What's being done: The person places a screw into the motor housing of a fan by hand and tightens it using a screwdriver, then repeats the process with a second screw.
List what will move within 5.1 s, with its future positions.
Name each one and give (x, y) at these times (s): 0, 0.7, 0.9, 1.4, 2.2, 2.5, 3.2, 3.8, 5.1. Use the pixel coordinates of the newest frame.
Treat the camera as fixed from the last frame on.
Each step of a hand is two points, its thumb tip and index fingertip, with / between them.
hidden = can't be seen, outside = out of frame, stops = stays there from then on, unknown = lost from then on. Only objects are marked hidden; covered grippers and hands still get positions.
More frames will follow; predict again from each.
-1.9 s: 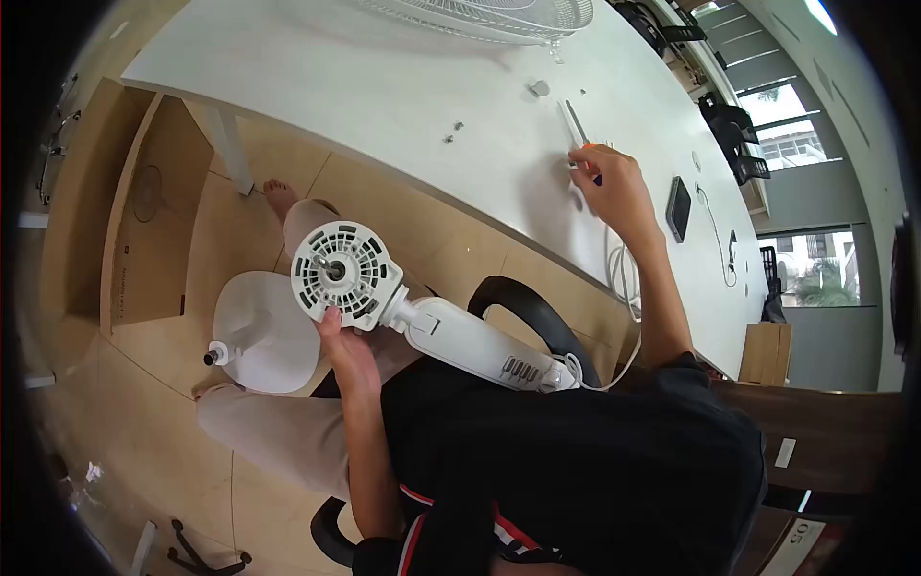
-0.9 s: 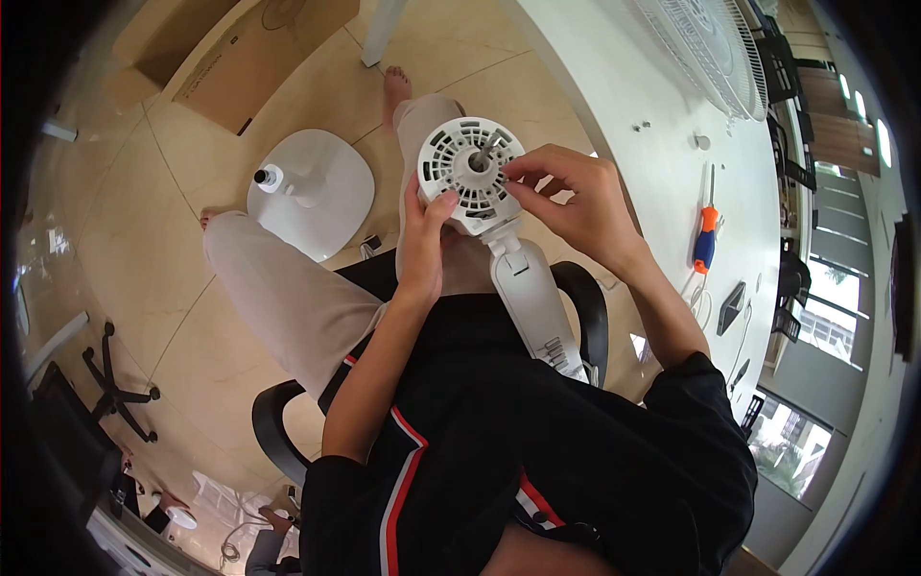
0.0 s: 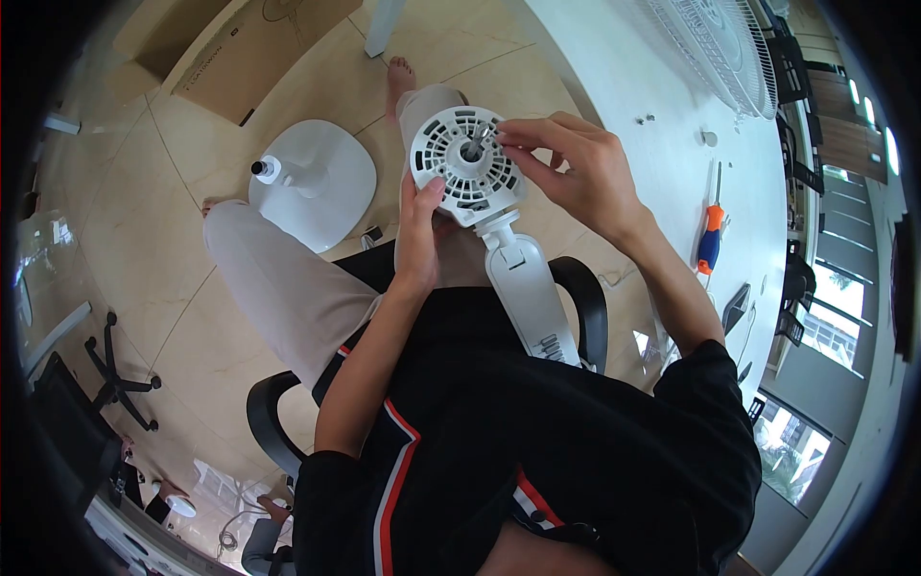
small metal screw: (649, 118) (649, 118) (649, 118) (649, 118) (649, 118) (650, 117) (651, 116) (523, 180) (484, 178)
left hand: (434, 183)/(429, 161) (436, 182)/(429, 162) (436, 182)/(429, 159) (437, 181)/(428, 159) (436, 182)/(429, 160) (434, 185)/(430, 164) (435, 183)/(426, 159) (431, 184)/(424, 162) (471, 209)/(429, 158)
right hand: (512, 155)/(504, 130) (513, 149)/(509, 130) (509, 149)/(504, 129) (514, 149)/(504, 127) (518, 153)/(500, 131) (586, 115)/(578, 90) (658, 121)/(658, 115) (534, 185)/(537, 175) (495, 187)/(489, 170)

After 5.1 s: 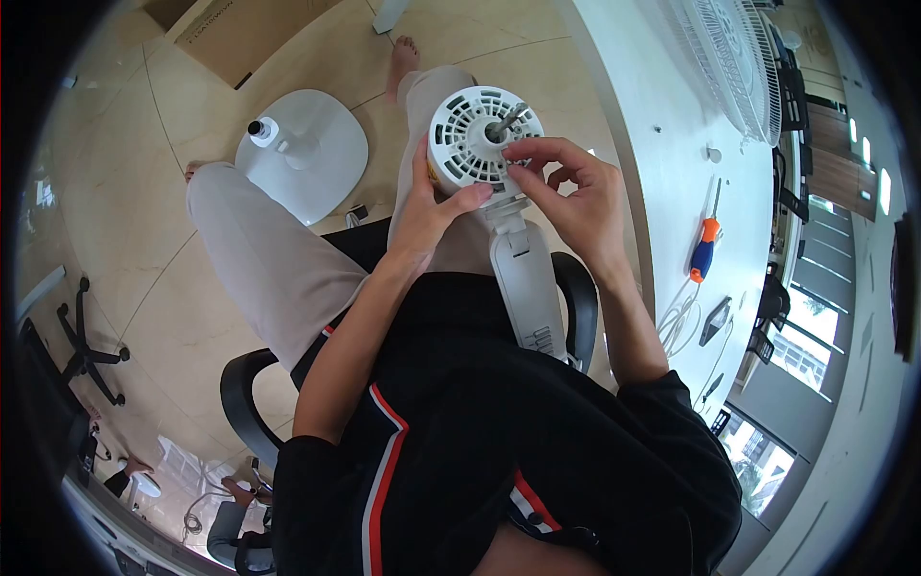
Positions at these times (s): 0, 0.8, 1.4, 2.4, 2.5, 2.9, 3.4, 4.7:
right hand: (517, 172)/(513, 154) (530, 175)/(520, 160) (522, 172)/(510, 149) (525, 181)/(517, 163) (527, 179)/(518, 163) (526, 182)/(506, 163) (512, 175)/(514, 161) (535, 164)/(529, 152)

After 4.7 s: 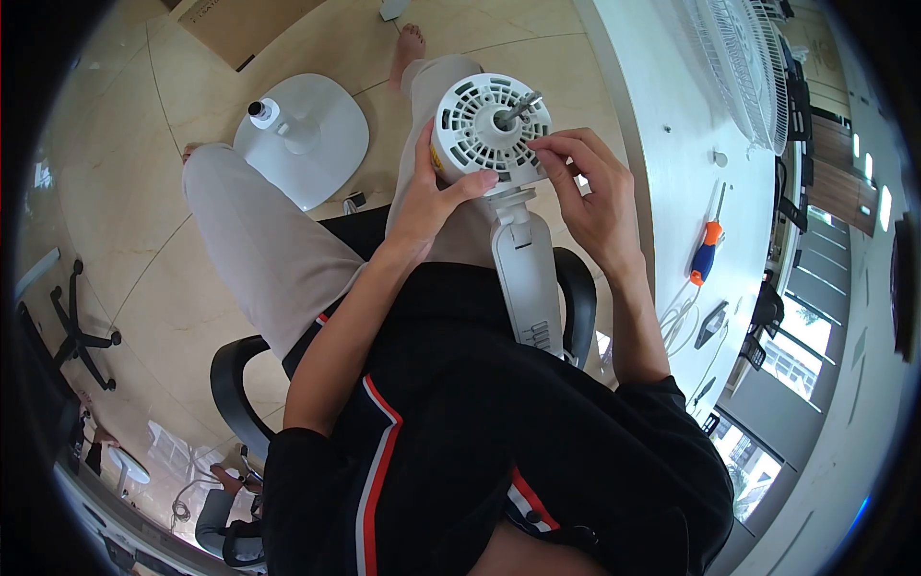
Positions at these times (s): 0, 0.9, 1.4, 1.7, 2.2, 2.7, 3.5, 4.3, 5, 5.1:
small metal screw: (530, 147) (517, 151) (514, 154) (512, 152) (512, 153) (515, 158) hidden hidden hidden hidden
small metal screw: (666, 128) (666, 128) (666, 128) (666, 128) (666, 128) (666, 128) (666, 128) (672, 121) (489, 92) (485, 93)
right hand: (544, 155)/(538, 143) (530, 164)/(525, 147) (532, 163)/(523, 135) (528, 166)/(519, 136) (527, 165)/(517, 141) (535, 177)/(522, 154) (540, 172)/(530, 137) (673, 127)/(673, 121) (500, 91)/(496, 91) (496, 92)/(494, 91)

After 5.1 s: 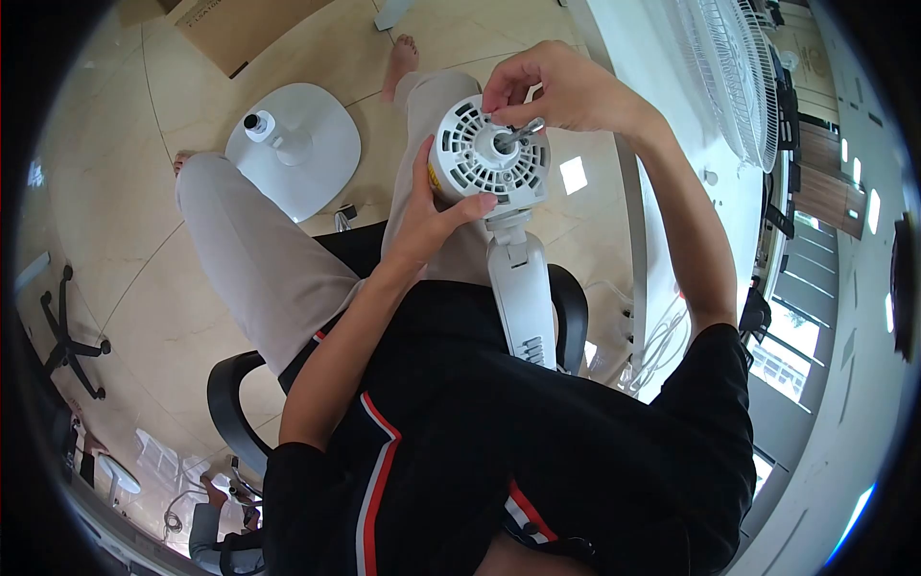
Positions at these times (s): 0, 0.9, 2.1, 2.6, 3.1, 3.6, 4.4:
small metal screw: hidden hidden (720, 209) (694, 205) (573, 193) (461, 158) (462, 161)
right hand: (499, 116)/(496, 115) (489, 117)/(495, 112) (721, 207)/(722, 206) (744, 206)/(745, 202) (596, 209)/(593, 187) (478, 146)/(469, 142) (478, 156)/(473, 148)

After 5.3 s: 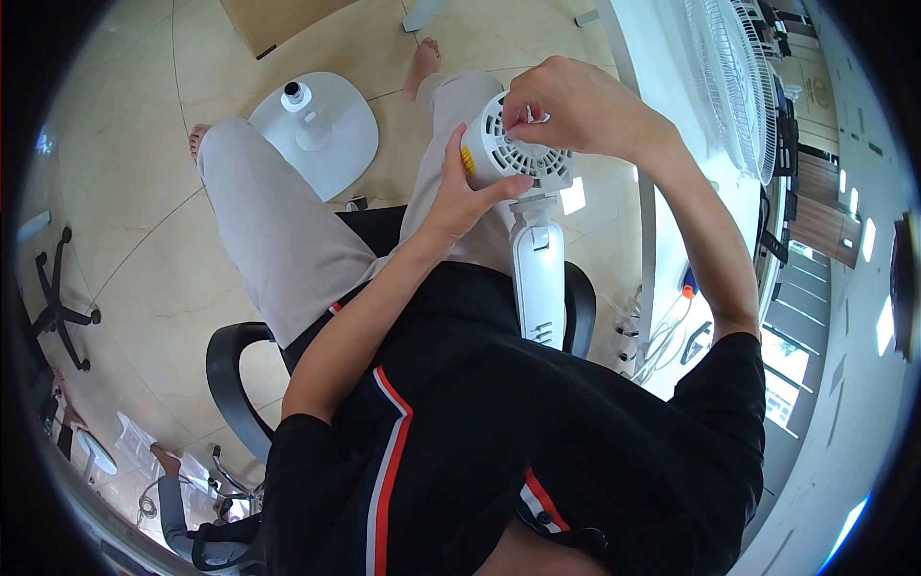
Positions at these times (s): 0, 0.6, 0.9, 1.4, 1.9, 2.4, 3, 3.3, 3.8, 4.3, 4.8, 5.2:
orange and blue screwdriver: (689, 282) (689, 282) (689, 282) (706, 253) (764, 227) (652, 97) (620, 102) (619, 104) (626, 103) stops
left hand: (518, 183)/(465, 128) (521, 184)/(464, 133) (521, 180)/(490, 135) (518, 180)/(486, 136) (518, 177)/(488, 133) (516, 180)/(485, 137) (513, 177)/(492, 144) stops
right hand: (522, 127)/(526, 123) (675, 97)/(662, 85) (750, 252)/(751, 253) (699, 276)/(709, 277) (797, 251)/(801, 218) (661, 91)/(670, 58) (629, 99)/(651, 48) (631, 98)/(649, 51) (636, 98)/(656, 54) (637, 83)/(675, 56) (644, 82)/(680, 57) (645, 90)/(679, 59)

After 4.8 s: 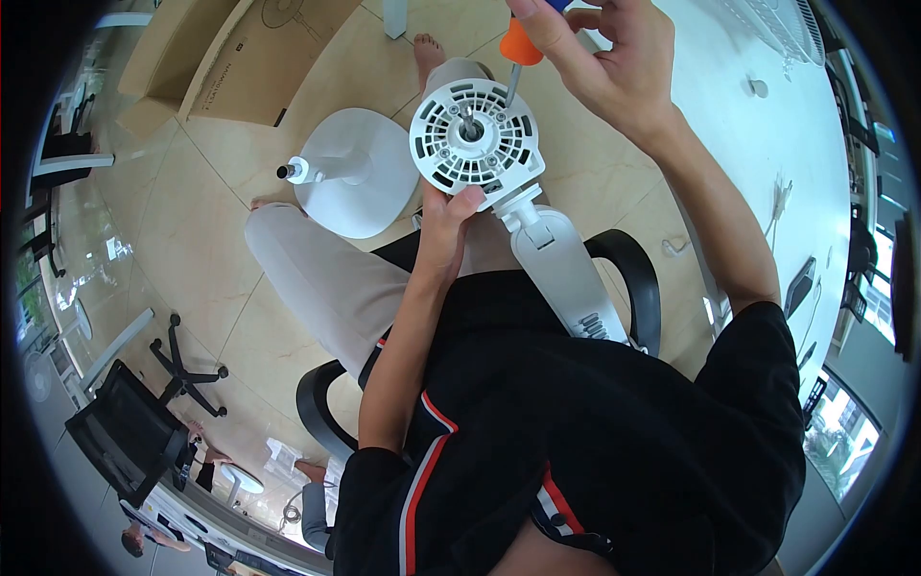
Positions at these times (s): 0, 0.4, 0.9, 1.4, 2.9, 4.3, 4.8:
orange and blue screwdriver: (525, 36) (518, 48) (517, 51) (529, 48) (516, 67) (508, 51) (517, 67)
right hand: (514, 11)/outside (511, 23)/outside (511, 27)/outside (528, 30)/outside (493, 59)/outside (519, 11)/outside (512, 50)/outside

